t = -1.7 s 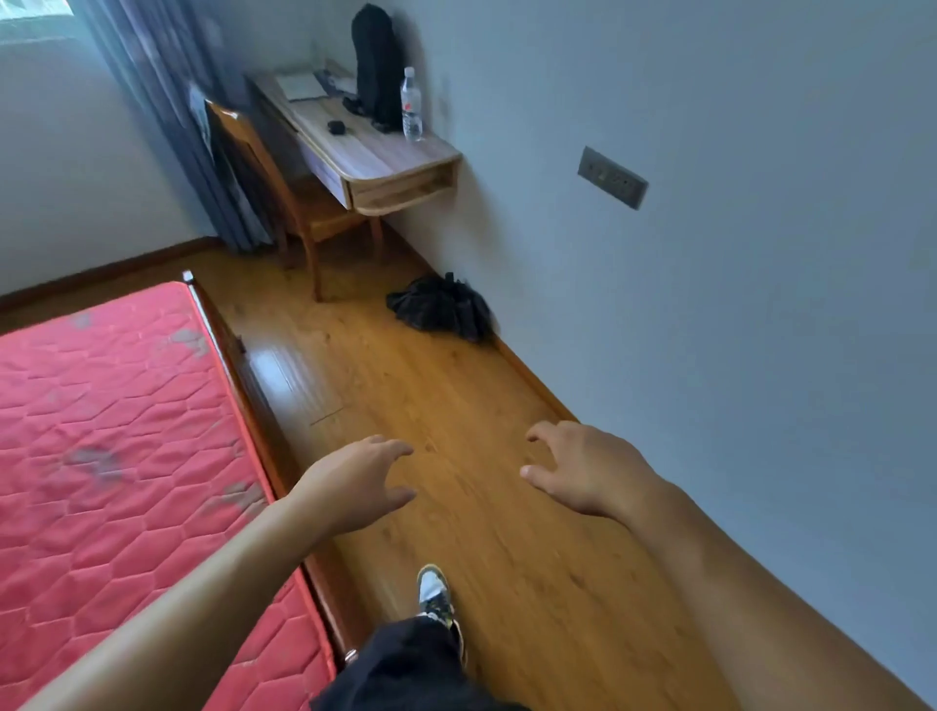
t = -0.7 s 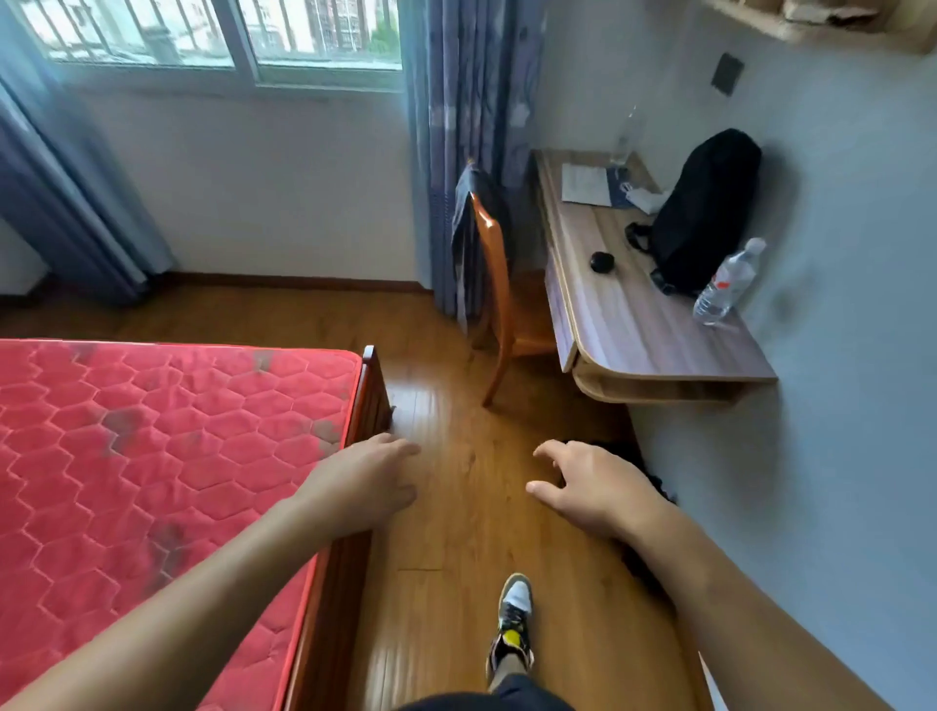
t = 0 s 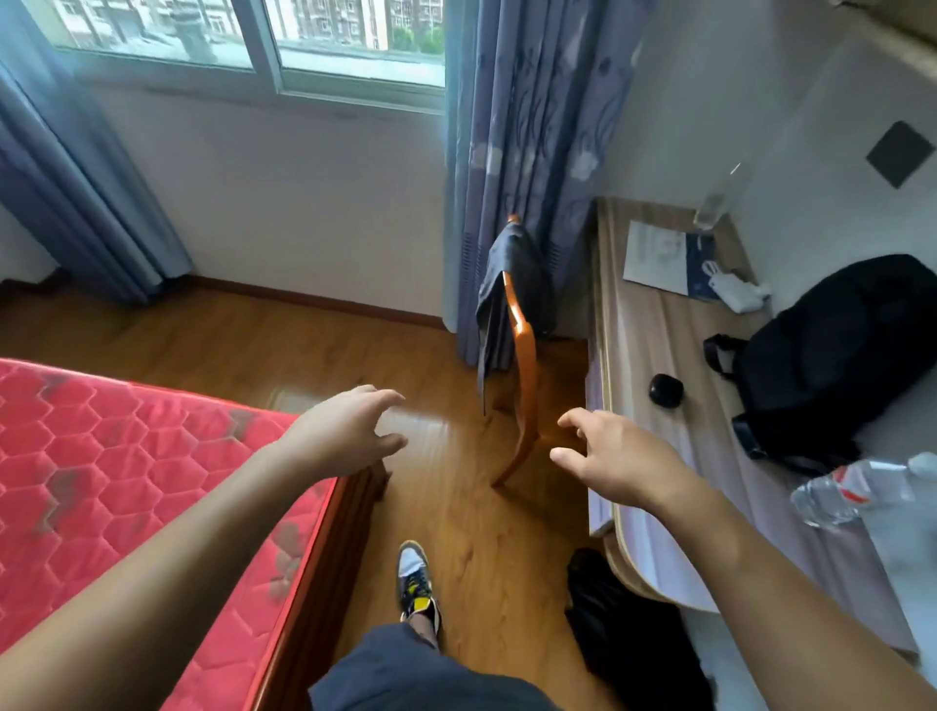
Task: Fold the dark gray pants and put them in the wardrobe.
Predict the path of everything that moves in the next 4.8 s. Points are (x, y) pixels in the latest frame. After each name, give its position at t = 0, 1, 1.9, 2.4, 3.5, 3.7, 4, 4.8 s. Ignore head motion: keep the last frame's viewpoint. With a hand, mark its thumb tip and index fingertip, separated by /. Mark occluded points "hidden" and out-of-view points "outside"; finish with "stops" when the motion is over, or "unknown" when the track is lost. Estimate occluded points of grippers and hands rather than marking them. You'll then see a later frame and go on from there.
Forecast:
dark gray pants: (509, 290) (513, 268) (510, 254) (296, 221) outside outside outside outside
left hand: (408, 433)/(404, 394) (490, 261)/(492, 223) (482, 223)/(481, 218) (234, 143)/(280, 168) outside outside outside unknown
right hand: (548, 443)/(557, 415) (536, 270)/(548, 241) (482, 174)/(480, 175) (236, 104)/(226, 105) outside outside outside outside

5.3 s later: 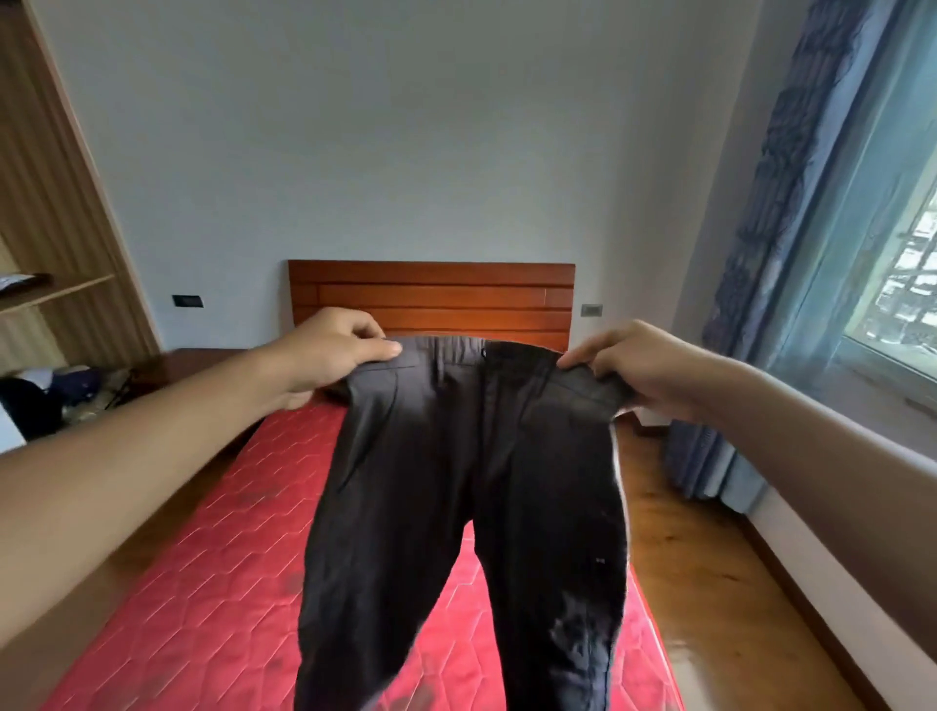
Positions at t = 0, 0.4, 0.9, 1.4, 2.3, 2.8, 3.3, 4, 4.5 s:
dark gray pants: (480, 484) (485, 523) (510, 530) (504, 511) (490, 450) (427, 457) (449, 450) (426, 481) (418, 490)
left hand: (399, 352)/(388, 357) (497, 390)/(497, 368) (488, 411)/(507, 374) (441, 362)/(454, 349) (497, 291)/(505, 272) (420, 290)/(427, 276) (395, 283)/(409, 262) (442, 305)/(438, 295) (426, 322)/(434, 310)
right hand: (608, 376)/(564, 374) (514, 408)/(505, 405) (533, 412)/(548, 403) (579, 385)/(596, 355) (601, 570)/(599, 560) (527, 484)/(514, 451) (554, 482)/(565, 474) (530, 519)/(529, 520) (515, 512)/(509, 470)

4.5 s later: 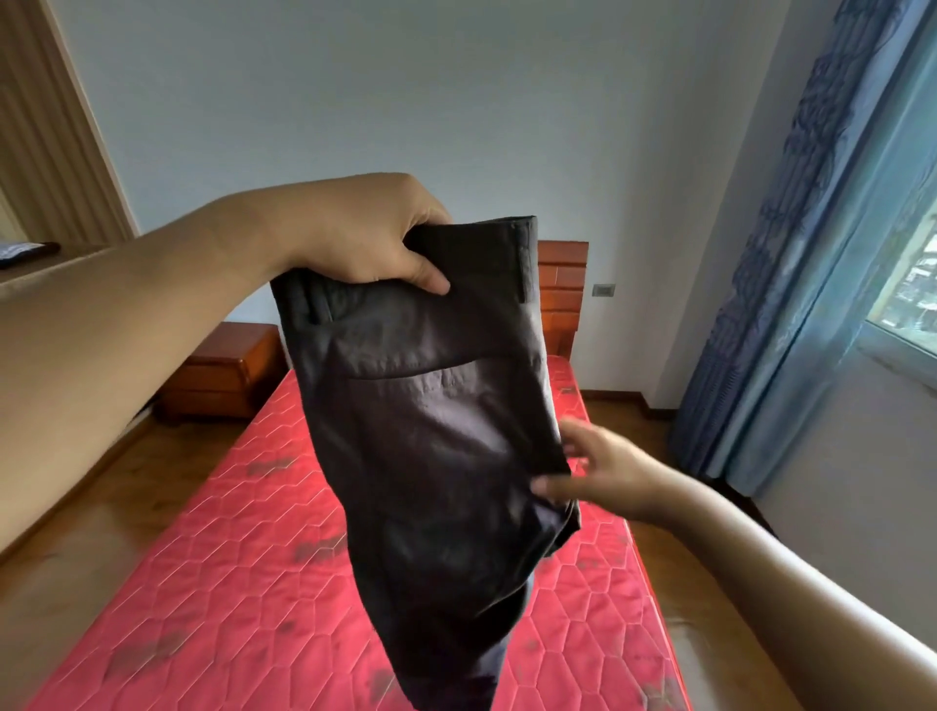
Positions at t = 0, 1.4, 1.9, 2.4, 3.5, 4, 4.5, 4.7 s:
dark gray pants: (439, 462) (541, 596) (498, 604) (486, 649) (492, 647) (488, 597) (493, 666) (494, 663)
left hand: (445, 290)/(455, 277) (457, 523)/(477, 525) (461, 551)/(456, 533) outside outside (470, 640)/(467, 654) outside outside
right hand: (531, 488)/(525, 446) (594, 531)/(571, 522) (538, 548)/(533, 541) outside outside (502, 635)/(497, 652) outside outside

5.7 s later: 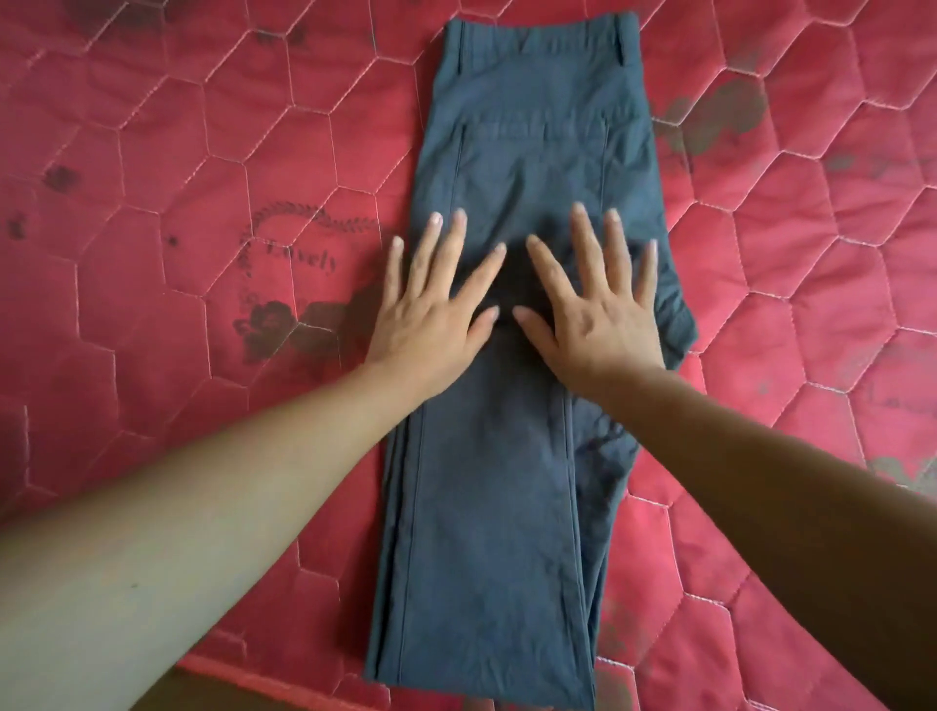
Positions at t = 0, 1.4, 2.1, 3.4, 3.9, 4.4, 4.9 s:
dark gray pants: (520, 352) (519, 367) (530, 301) (514, 406) (518, 407) (519, 430) (518, 441)
left hand: (488, 311)/(491, 248) (424, 515)/(415, 458) (438, 438)/(430, 422) (429, 329)/(408, 273) (429, 575)/(426, 555) (454, 632)/(459, 555) (391, 632)/(421, 600)
right hand: (523, 311)/(541, 243) (533, 508)/(522, 493) (548, 447)/(541, 451) (557, 329)/(551, 309) (559, 607)/(566, 597) (531, 627)/(536, 552) (607, 651)/(590, 597)

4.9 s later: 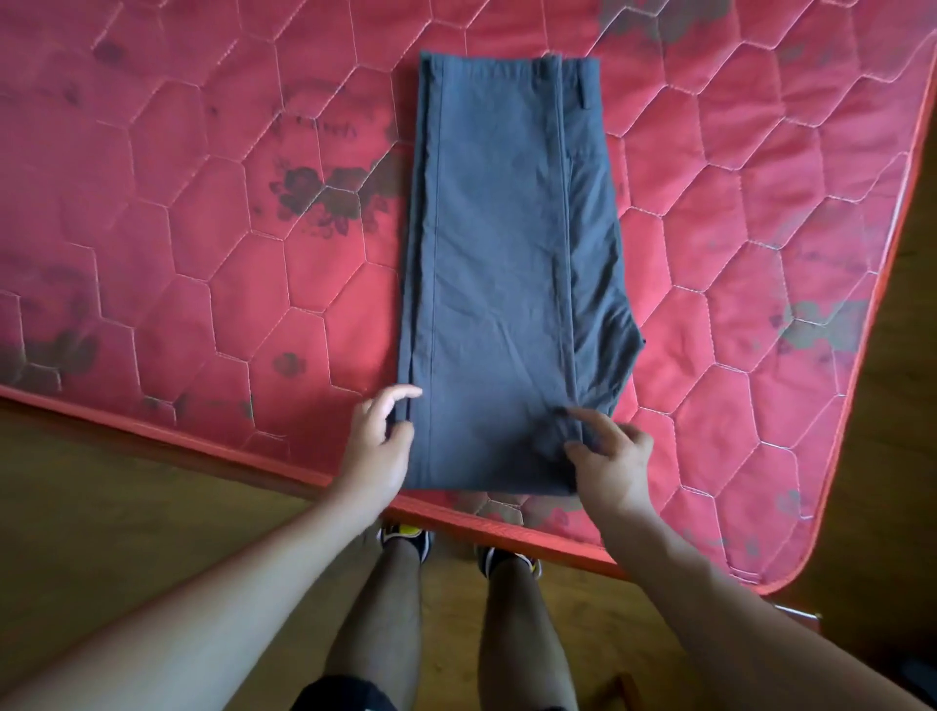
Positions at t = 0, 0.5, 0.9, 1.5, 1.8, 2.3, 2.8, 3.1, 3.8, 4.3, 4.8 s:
dark gray pants: (509, 279) (507, 272) (514, 204) (515, 270) (523, 246) (521, 256) (521, 256) (521, 256) (527, 272) (539, 248) (538, 250)
left hand: (405, 427)/(430, 397) (384, 390)/(418, 372) (443, 244)/(426, 229) (424, 287)/(428, 269) (443, 208)/(415, 176) (489, 219)/(488, 162) (464, 322)/(466, 263) (497, 192)/(493, 122) (468, 186)/(470, 171) (487, 341)/(483, 306) (525, 251)/(513, 196)
right hand: (575, 447)/(564, 411) (595, 396)/(585, 383) (568, 247)/(558, 263) (575, 317)/(570, 314) (587, 246)/(612, 229) (523, 203)/(548, 154) (518, 335)/(538, 277) (525, 208)/(547, 146) (606, 212)/(600, 189) (558, 361)/(553, 331) (536, 257)/(559, 205)

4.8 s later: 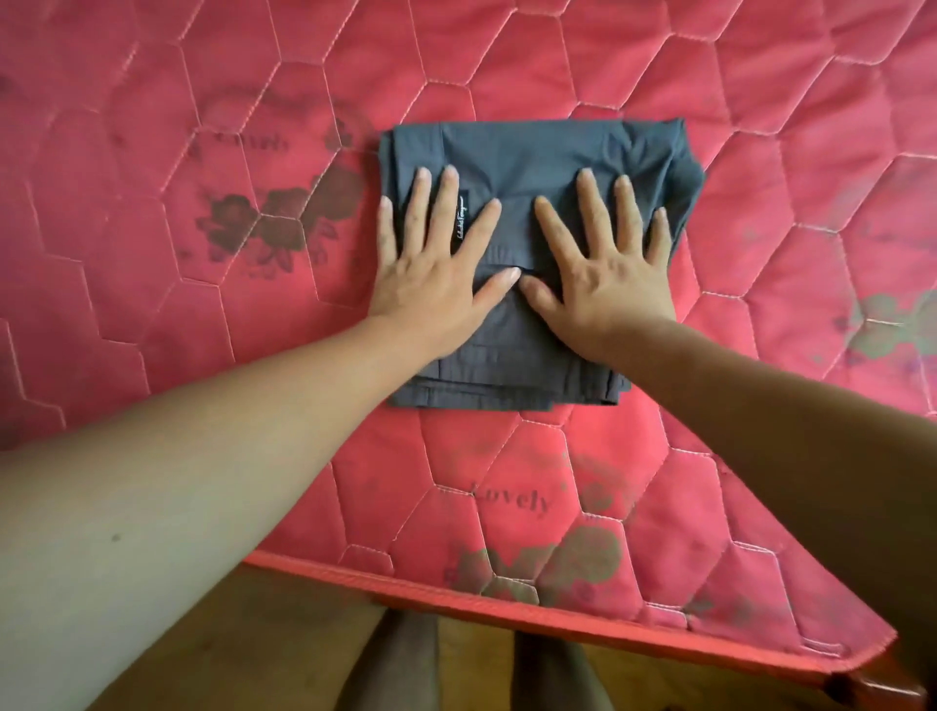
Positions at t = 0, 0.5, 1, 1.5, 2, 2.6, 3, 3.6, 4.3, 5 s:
left hand: (510, 268)/(488, 199) (502, 251)/(490, 174) (433, 275)/(446, 214) (369, 345)/(390, 197) unknown
right hand: (525, 273)/(548, 204) (522, 255)/(540, 187) (594, 291)/(589, 230) (620, 360)/(604, 224) unknown

